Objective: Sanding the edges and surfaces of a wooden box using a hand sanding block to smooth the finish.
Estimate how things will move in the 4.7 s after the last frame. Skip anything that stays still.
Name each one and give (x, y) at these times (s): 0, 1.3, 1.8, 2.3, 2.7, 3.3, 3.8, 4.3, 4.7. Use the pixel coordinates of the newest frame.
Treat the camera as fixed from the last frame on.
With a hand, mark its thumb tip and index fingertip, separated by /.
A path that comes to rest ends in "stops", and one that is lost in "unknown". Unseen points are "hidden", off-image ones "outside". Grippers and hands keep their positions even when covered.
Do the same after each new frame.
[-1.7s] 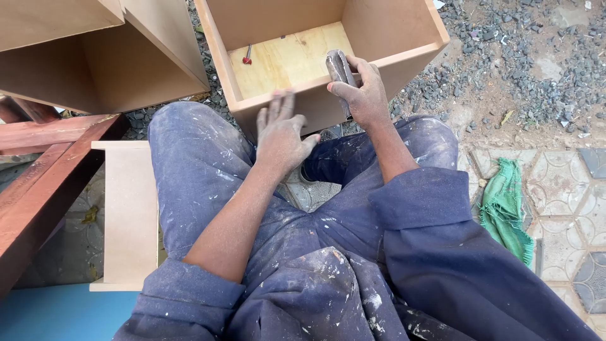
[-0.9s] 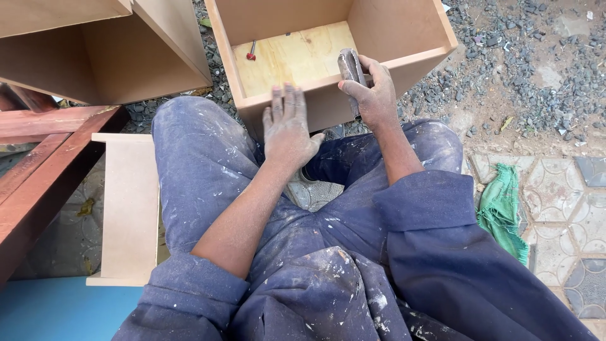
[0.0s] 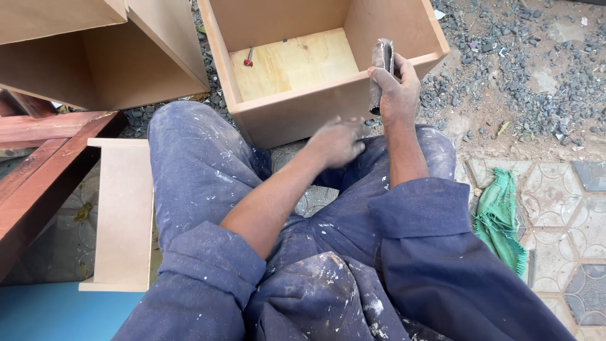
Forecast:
open wooden box with plywood bottom: (308, 52) (289, 41) (304, 49) (308, 50) (297, 47) (295, 48) (288, 42) (278, 46) (277, 42)
hand sanding block with sandpaper: (381, 74) (286, 108) (377, 90) (369, 92) (388, 86) (431, 87) (410, 93) (394, 94) (388, 90)
left hand: (361, 145)/(366, 127) (268, 105)/(274, 82) (273, 104)/(278, 99) (262, 97)/(266, 97) (250, 97)/(258, 94) (356, 135)/(361, 105) (296, 108)/(289, 104) (287, 106)/(289, 105) (286, 106)/(288, 105)
right hand: (376, 72)/(386, 54) (286, 130)/(289, 91) (359, 102)/(387, 77) (354, 100)/(375, 78) (364, 82)/(403, 68) (422, 68)/(444, 73) (405, 75)/(434, 92) (384, 79)/(420, 89) (378, 80)/(416, 82)

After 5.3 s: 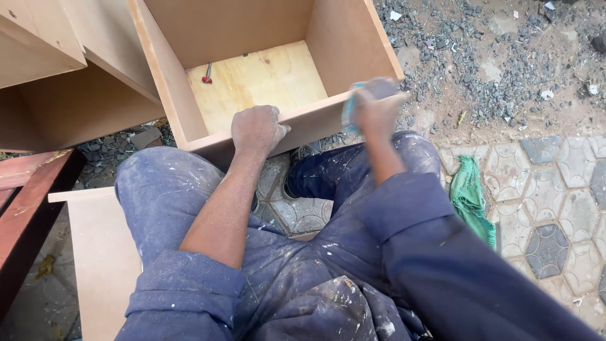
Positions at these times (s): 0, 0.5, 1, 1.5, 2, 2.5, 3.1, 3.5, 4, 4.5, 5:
open wooden box with plywood bottom: (260, 66) (265, 67) (269, 66) (276, 66) (278, 64) (276, 66) (275, 67) stops
hand sanding block with sandpaper: (369, 100) (365, 96) (364, 94) (366, 101) (383, 94) (386, 89) (364, 99) (370, 98) (325, 115) (348, 108) (333, 113)
left hand: (273, 126)/(275, 124) (277, 128)/(276, 125) (283, 126)/(276, 120) (296, 120)/(276, 116) (295, 119)/(275, 118) stops
right hand: (358, 92)/(393, 90) (348, 103)/(371, 86) (362, 117)/(368, 77) (362, 126)/(370, 83) (377, 116)/(388, 80) (379, 112)/(396, 74) (359, 121)/(368, 91) (361, 119)/(367, 84) (322, 143)/(332, 102) (344, 135)/(353, 97) (334, 137)/(340, 99)

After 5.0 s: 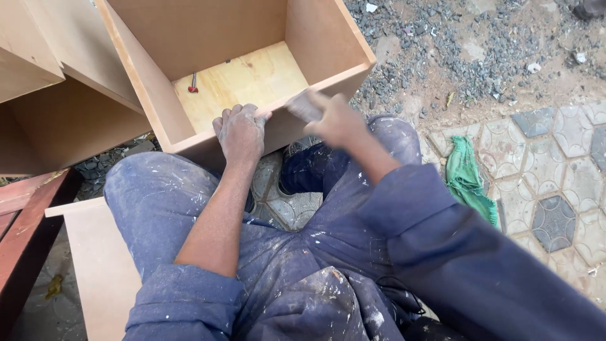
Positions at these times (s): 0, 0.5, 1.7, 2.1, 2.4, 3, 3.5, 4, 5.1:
open wooden box with plywood bottom: (237, 67) (237, 68) (253, 62) stops
hand sanding block with sandpaper: (305, 108) (319, 100) (390, 66) (390, 63) (394, 62) (398, 61) (404, 62) (420, 66) (418, 64)
left hand: (270, 114)/(257, 115) (269, 114)/(258, 115) (355, 108)/(354, 74) (368, 104)/(361, 84) (367, 105)/(364, 93) (365, 105)/(365, 78) (327, 129)/(317, 116) (334, 132)/(313, 95) (349, 113)/(356, 79)
right hand: (308, 131)/(311, 94) (321, 120)/(320, 90) (373, 78)/(394, 55) (378, 74)/(392, 53) (382, 75)/(397, 54) (386, 72)/(397, 51) (391, 70)/(401, 54) (403, 65)/(419, 59) (401, 65)/(415, 58)

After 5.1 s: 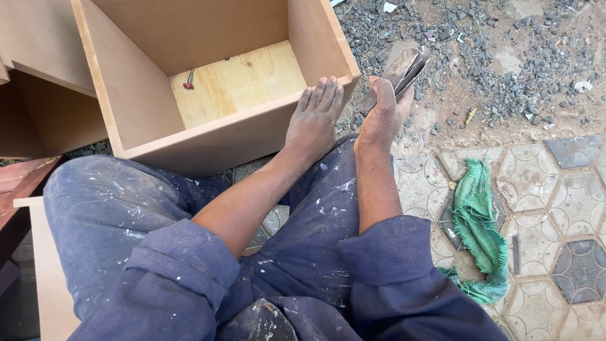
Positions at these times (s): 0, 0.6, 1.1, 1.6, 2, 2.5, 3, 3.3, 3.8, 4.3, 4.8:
open wooden box with plywood bottom: (220, 66) (220, 66) (220, 66) (220, 66) (205, 72) (187, 67) (187, 72) (188, 71) (191, 68) stops
hand sanding block with sandpaper: (396, 79) (391, 84) (385, 78) (339, 85) (292, 113) (323, 98) (324, 94) (258, 125) (242, 131) (251, 129) (278, 115)
left hand: (328, 125)/(338, 88) (260, 163)/(225, 127) (324, 119)/(327, 87) (264, 150)/(258, 111) (225, 134)/(216, 131) (220, 131)/(213, 130) (218, 129)/(212, 127) (218, 130)/(212, 128) (219, 128)/(214, 129) (221, 131)/(219, 127) (218, 129)/(226, 123)
right hand: (374, 79)/(395, 70) (375, 80)/(389, 77) (365, 78)/(380, 72) (322, 106)/(348, 71) (288, 137)/(304, 99) (315, 122)/(338, 85) (329, 115)/(334, 83) (275, 143)/(266, 107) (259, 152)/(250, 115) (264, 152)/(262, 115) (286, 137)/(289, 102)

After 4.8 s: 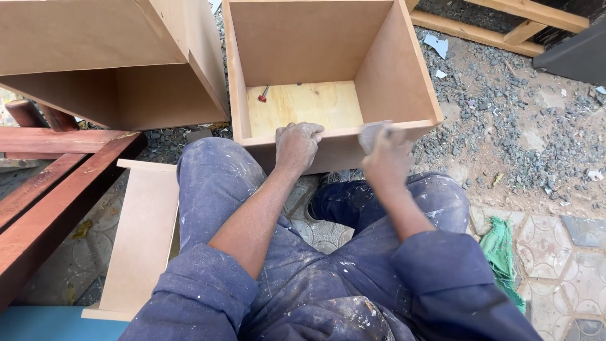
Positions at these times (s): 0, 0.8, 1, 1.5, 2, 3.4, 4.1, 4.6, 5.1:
open wooden box with plywood bottom: (319, 78) (324, 83) (324, 83) (323, 81) (335, 83) (341, 83) (338, 88) stops
hand sanding block with sandpaper: (374, 137) (382, 131) (397, 130) (411, 133) (428, 134) (312, 152) (350, 139) (372, 164) (430, 130)
left hand: (319, 137)/(325, 133) (322, 142)/(302, 138) (324, 143)/(302, 136) (317, 144)/(311, 140) (301, 114)/(305, 118) (301, 118)/(307, 110) (288, 109)/(296, 96) (317, 136)/(305, 113) (399, 162)/(409, 130)
right hand: (377, 158)/(387, 129) (385, 132)/(381, 128) (397, 133)/(396, 132) (414, 153)/(421, 124) (422, 154)/(436, 124) (306, 176)/(317, 137) (352, 160)/(360, 130) (381, 191)/(367, 149) (417, 143)/(439, 114)

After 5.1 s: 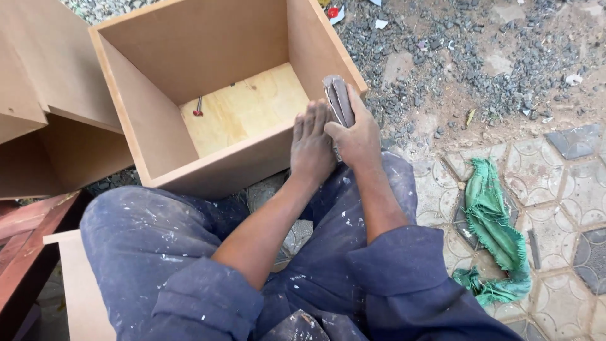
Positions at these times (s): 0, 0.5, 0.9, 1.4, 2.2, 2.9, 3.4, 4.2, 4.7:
open wooden box with plywood bottom: (230, 93) (230, 93) (230, 93) (230, 93) (223, 90) (224, 93) (226, 97) (216, 99) (217, 103)
hand sanding block with sandpaper: (338, 106) (352, 94) (348, 97) (380, 89) (374, 93) (385, 91) (362, 101) (295, 123) (291, 134)
left hand: (328, 145)/(327, 107) (345, 141)/(347, 114) (287, 176)/(282, 149) (252, 169)/(211, 144) (352, 109)/(345, 95) (329, 111)/(331, 105) (252, 153)/(251, 141) (245, 147)/(248, 132) (271, 170)/(262, 133)
right hand: (326, 125)/(344, 84) (336, 116)/(361, 74) (334, 122)/(357, 80) (359, 111)/(392, 76) (357, 113)/(381, 87) (366, 112)/(386, 88) (347, 125)/(364, 89) (300, 148)/(306, 105) (298, 159)/(300, 119)

